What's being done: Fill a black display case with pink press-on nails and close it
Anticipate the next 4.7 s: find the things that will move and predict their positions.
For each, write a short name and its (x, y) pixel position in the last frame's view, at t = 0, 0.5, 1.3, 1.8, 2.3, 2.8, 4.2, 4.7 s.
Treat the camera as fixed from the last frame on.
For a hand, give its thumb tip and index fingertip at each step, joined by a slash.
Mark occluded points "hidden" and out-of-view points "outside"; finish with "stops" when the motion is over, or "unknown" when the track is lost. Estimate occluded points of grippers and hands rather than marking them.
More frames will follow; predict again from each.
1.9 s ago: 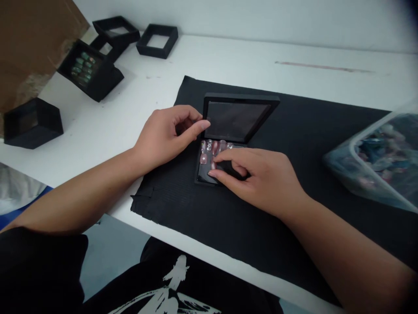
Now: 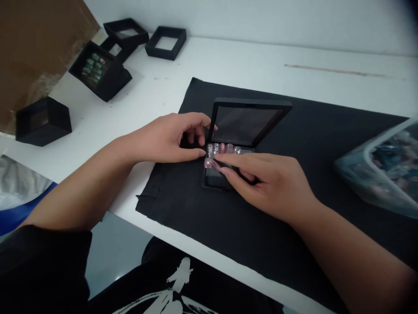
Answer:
left hand: (203, 154)/(212, 140) (208, 159)/(209, 140) (211, 164)/(213, 136) (212, 162)/(213, 137) (212, 162)/(212, 138) (216, 174)/(215, 132) (215, 137)/(201, 150) (217, 146)/(199, 149)
right hand: (227, 168)/(216, 158) (231, 172)/(215, 167) (225, 172)/(216, 165) (226, 172)/(216, 165) (225, 171)/(215, 164) (224, 170)/(216, 163) (223, 166)/(219, 150) (227, 170)/(221, 167)

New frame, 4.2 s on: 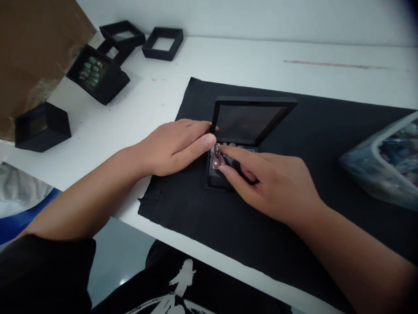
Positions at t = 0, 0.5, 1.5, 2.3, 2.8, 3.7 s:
left hand: (217, 137)/(203, 150) (219, 146)/(200, 149) (217, 142)/(207, 145) (209, 150)/(200, 148) (213, 150)/(203, 148) (215, 150)/(205, 146)
right hand: (226, 167)/(221, 150) (229, 170)/(223, 168) (221, 166)/(219, 152) (256, 159)/(244, 152) (256, 154)/(250, 151) (253, 153)/(247, 149)

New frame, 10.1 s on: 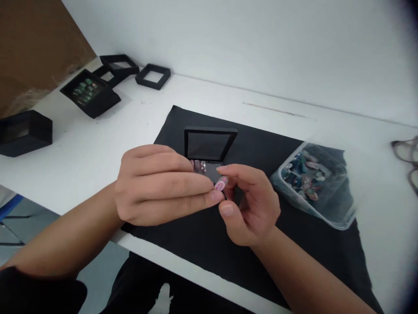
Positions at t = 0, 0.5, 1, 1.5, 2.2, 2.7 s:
pale pink press-on nail: (221, 184) (230, 198) (233, 210) (227, 207) (223, 202) (225, 190)
left hand: (210, 193)/(212, 201) (210, 194)/(219, 197) (225, 202)/(231, 196) (221, 205)/(216, 203) (216, 206)/(209, 199) (219, 192)/(209, 193)
right hand: (216, 202)/(219, 171) (232, 204)/(218, 195) (226, 220)/(218, 211) (217, 204)/(216, 214) (212, 201)/(212, 195) (218, 192)/(213, 186)

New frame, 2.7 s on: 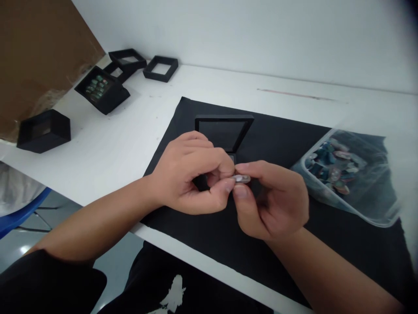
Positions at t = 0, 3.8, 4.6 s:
clear plastic tub of press-on nails: (346, 176) (346, 176) (312, 220)
left hand: (234, 181)/(223, 183) (259, 198)/(263, 184) (276, 240)/(289, 229)
right hand: (233, 182)/(229, 174) (414, 135)/outside (365, 184)/(378, 205)

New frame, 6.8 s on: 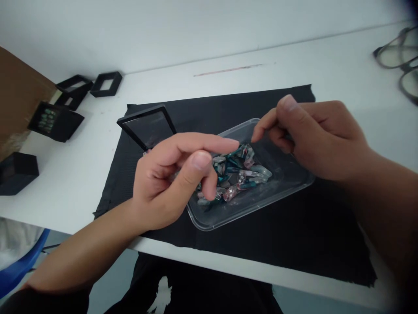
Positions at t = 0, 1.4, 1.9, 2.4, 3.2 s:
left hand: (213, 156)/(241, 150) (218, 192)/(230, 206) (237, 200)/(249, 196) (242, 200)/(248, 197) (256, 199)/(251, 195)

